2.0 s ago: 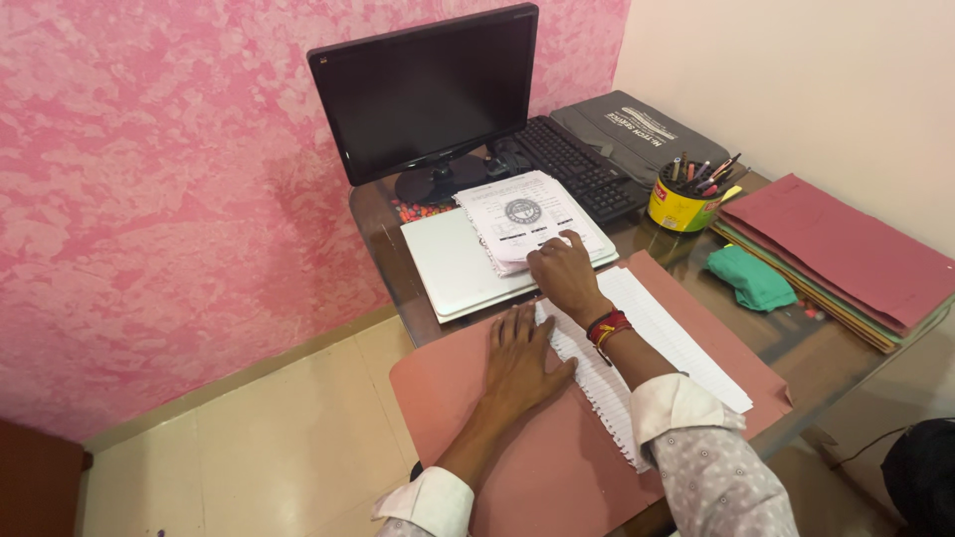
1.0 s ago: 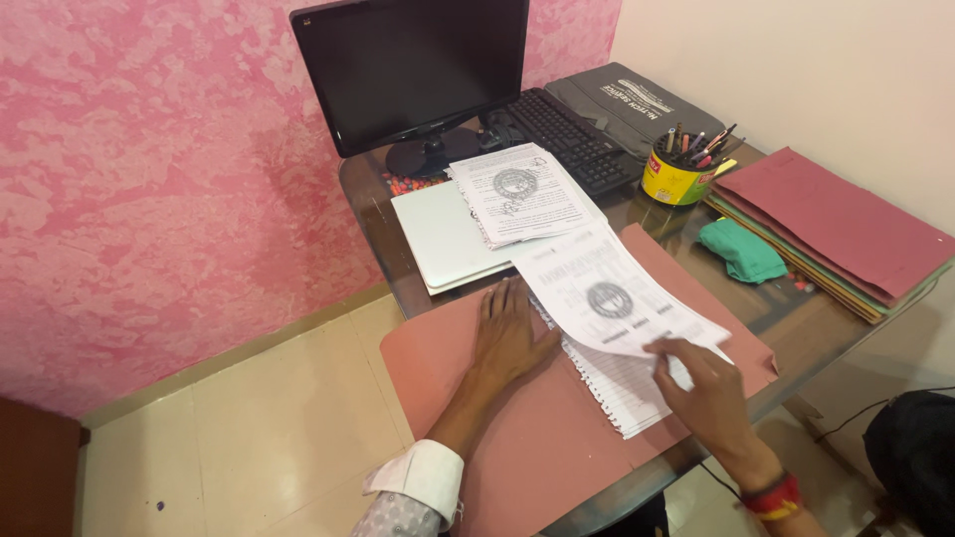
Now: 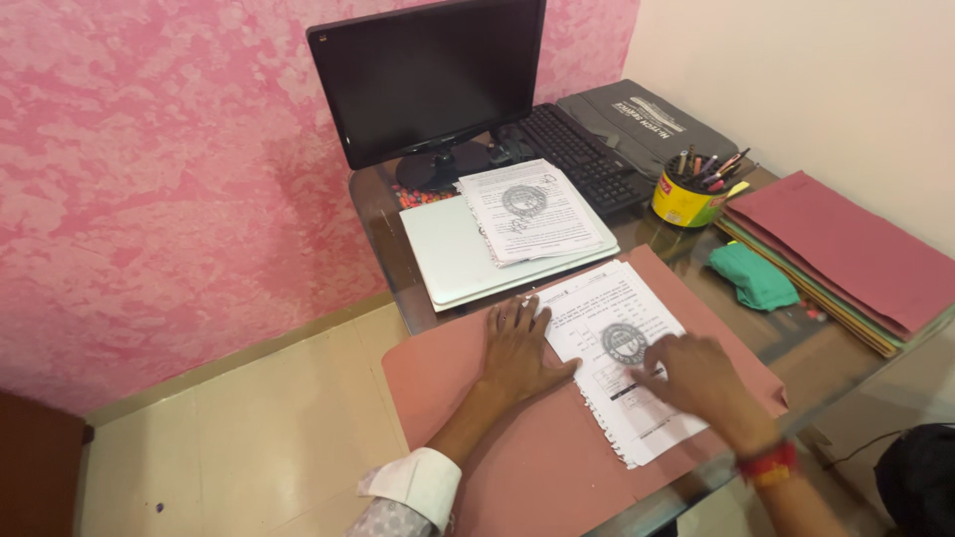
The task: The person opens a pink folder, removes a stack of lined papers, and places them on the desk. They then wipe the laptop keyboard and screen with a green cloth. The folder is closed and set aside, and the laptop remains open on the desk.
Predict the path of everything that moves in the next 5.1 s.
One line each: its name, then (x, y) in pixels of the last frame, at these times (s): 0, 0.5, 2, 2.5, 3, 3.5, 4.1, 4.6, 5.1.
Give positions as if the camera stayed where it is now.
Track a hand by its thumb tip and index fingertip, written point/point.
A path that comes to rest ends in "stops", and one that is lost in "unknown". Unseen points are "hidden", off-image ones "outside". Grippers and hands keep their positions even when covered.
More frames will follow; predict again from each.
printed sheet with seal and scribbles: (530, 210) (521, 198) (639, 356) (653, 378) (655, 377) (643, 370) (640, 371) (629, 375) (629, 375)
left hand: (577, 365)/(544, 312) (573, 363)/(541, 305) (549, 349)/(518, 290) (539, 340)/(533, 308) (542, 341)/(533, 311) (552, 348)/(534, 308) (555, 346)/(539, 306) (568, 354)/(552, 314) (568, 355)/(553, 310)
right hand: (631, 376)/(649, 364) (529, 257)/(532, 257) (663, 412)/(648, 389) (684, 461)/(665, 430) (637, 462)/(640, 416) (674, 370)/(709, 333) (665, 367)/(701, 346) (647, 382)/(661, 343) (538, 263)/(535, 235)

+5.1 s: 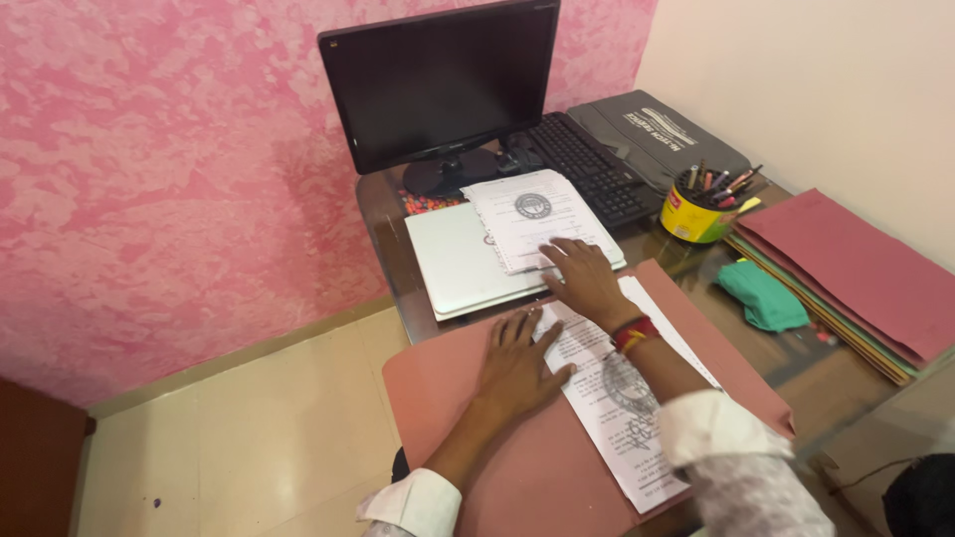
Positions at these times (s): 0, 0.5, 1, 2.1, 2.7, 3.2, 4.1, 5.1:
printed sheet with seal and stamp: (539, 218) (542, 223) (629, 295) (638, 392) (638, 392) (638, 392) (638, 392) hidden
lined notebook sheet: hidden hidden (538, 222) (538, 222) (538, 222) (538, 222) (573, 255) (654, 394)
left hand: (572, 370)/(559, 324) (573, 370)/(557, 324) (551, 355)/(523, 298) (553, 362)/(551, 327) (562, 366)/(553, 329) (561, 363)/(551, 327) (563, 361)/(554, 325) (564, 373)/(554, 328)
right hand: (545, 276)/(543, 247) (542, 245)/(544, 239) (655, 368)/(647, 352) (687, 458)/(716, 414) (685, 419)/(712, 386) (546, 278)/(544, 257) (614, 305)/(608, 294) (657, 492)/(655, 460)

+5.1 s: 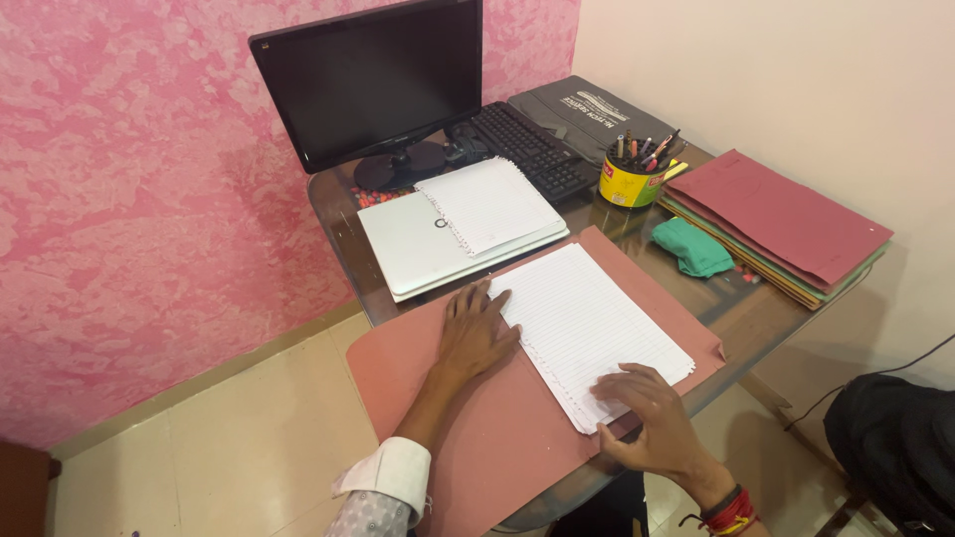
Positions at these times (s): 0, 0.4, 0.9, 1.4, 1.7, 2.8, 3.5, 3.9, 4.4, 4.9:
lined notebook sheet: (488, 203) (488, 203) (488, 203) (480, 193) (521, 203) (590, 312) (559, 298) (559, 298) hidden hidden
lined notebook sheet: hidden hidden hidden hidden hidden (521, 222) (521, 222) (536, 223) (582, 305) (601, 325)
left hand: (517, 332)/(505, 294) (531, 343)/(502, 294) (531, 340)/(501, 287) (528, 340)/(500, 287) (532, 338)/(501, 284) (524, 343)/(471, 275) (525, 334)/(499, 287) (523, 333)/(497, 287) (521, 334)/(498, 286) (498, 317)/(485, 279)
right hand: (603, 420)/(599, 392) (594, 386)/(605, 338) (527, 260)/(530, 241) (500, 223)/(502, 224) (533, 232)/(531, 221) (639, 384)/(628, 363) (620, 255)/(633, 244) (602, 216)/(611, 204) (644, 336)/(634, 325) (672, 389)/(664, 370)

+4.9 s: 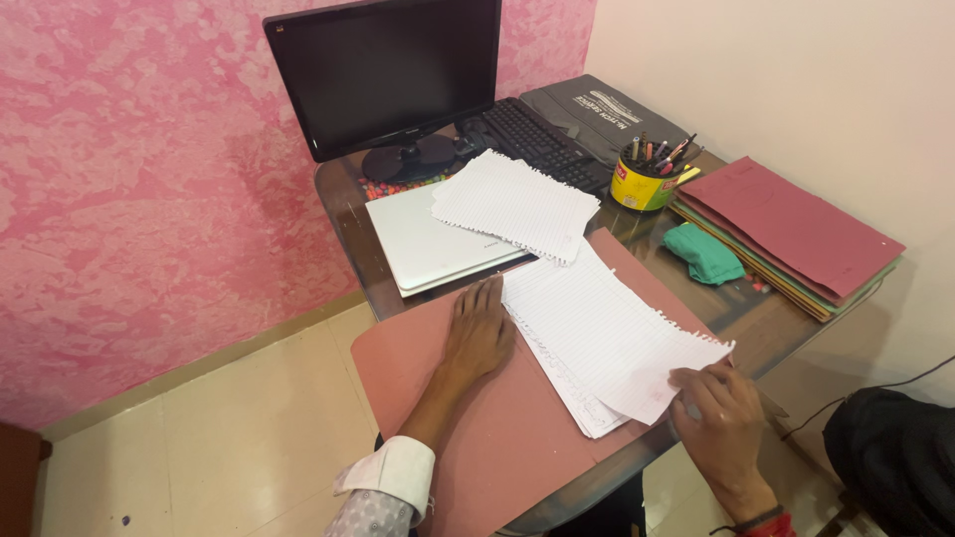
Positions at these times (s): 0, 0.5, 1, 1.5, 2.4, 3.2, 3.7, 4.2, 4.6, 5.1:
lined notebook sheet: (615, 331) (597, 324) (589, 334) (589, 334) (589, 334) hidden hidden hidden hidden hidden
lined notebook sheet: (516, 206) (516, 206) (516, 206) (516, 206) (558, 224) (599, 321) (583, 336) stops
lined notebook sheet: hidden hidden hidden hidden (501, 186) (501, 186) (501, 186) (504, 185) (486, 180) (538, 229)
left hand: (506, 316)/(494, 278) (519, 316)/(501, 277) (526, 316)/(509, 287) (529, 316)/(508, 289) (528, 307)/(508, 282) (511, 307)/(511, 285) (521, 317)/(509, 283) stops
right hand: (681, 397)/(674, 378) (639, 397)/(641, 374) (634, 373)/(662, 335) (546, 273)/(553, 248) (562, 274)/(559, 260) (591, 404)/(593, 379) (598, 318)/(605, 301) (534, 229)/(539, 228) (484, 208)/(517, 209) (537, 269)/(577, 272)

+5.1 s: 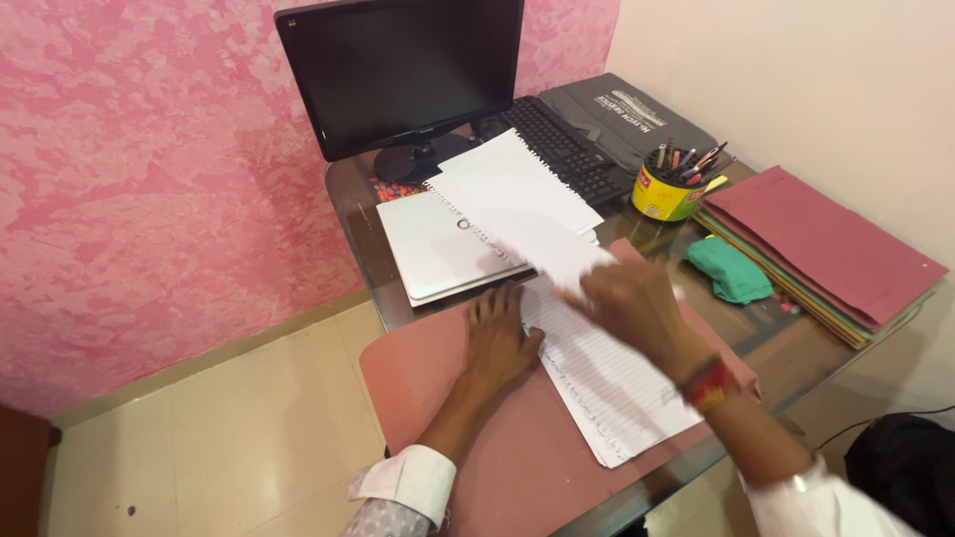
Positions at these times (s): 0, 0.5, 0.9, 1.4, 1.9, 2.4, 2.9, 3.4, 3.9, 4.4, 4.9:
lined notebook sheet: (567, 257) (622, 349) (618, 361) (618, 361) (618, 361) hidden hidden hidden hidden hidden hidden
lined notebook sheet: hidden (500, 224) (500, 224) (500, 224) (540, 213) (626, 345) (635, 370) (644, 370) stops
lined notebook sheet: (515, 180) (515, 180) (515, 180) (515, 180) (515, 180) (515, 180) (515, 180) (515, 180) (515, 180) (539, 192) (551, 202)
left hand: (539, 333)/(518, 287) (521, 325)/(512, 286) (544, 338)/(524, 300) (540, 294)/(525, 271) (537, 246)/(539, 244) (611, 425)/(628, 405) (617, 451)/(601, 375) (566, 332)/(551, 293) (526, 245)/(527, 232) (521, 248)/(520, 227) (553, 246)/(552, 242)
right hand: (562, 296)/(605, 302) (590, 397)/(628, 416) (601, 385)/(632, 392) (628, 392)/(643, 351) (643, 386)/(663, 347) (752, 379)/(739, 358) (680, 386)/(696, 355) (674, 387)/(681, 353) stops

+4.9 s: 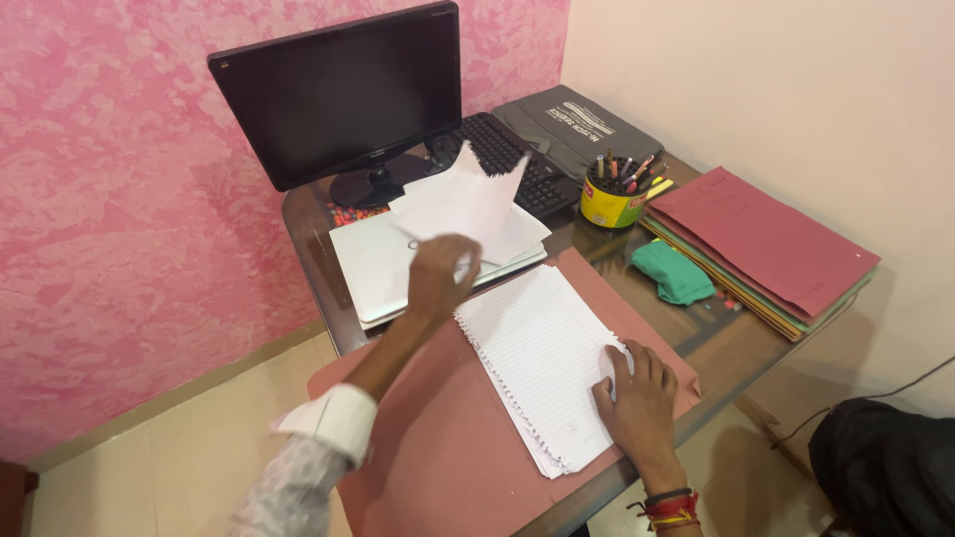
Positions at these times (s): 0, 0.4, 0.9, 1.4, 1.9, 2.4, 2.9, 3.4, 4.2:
lined notebook sheet: (470, 212) (519, 332) (564, 356) (554, 354) (561, 360) stops
lined notebook sheet: hidden (468, 245) (468, 245) (468, 245) (468, 245) (468, 245) (458, 248) (474, 242) (554, 334)
left hand: (477, 254)/(475, 250) (536, 419)/(542, 404) (570, 440)/(584, 429) (560, 409)/(561, 384) (534, 380)/(530, 335) (508, 358)/(503, 319) (423, 307)/(439, 274) (449, 271)/(452, 262) (513, 346)/(513, 331)
right hand: (604, 380)/(613, 346) (605, 379)/(615, 347) (673, 369)/(661, 351) (612, 382)/(622, 357) (609, 373)/(613, 355) (548, 374)/(556, 336) (550, 375)/(558, 337) (550, 375)/(559, 337) (601, 384)/(597, 368)

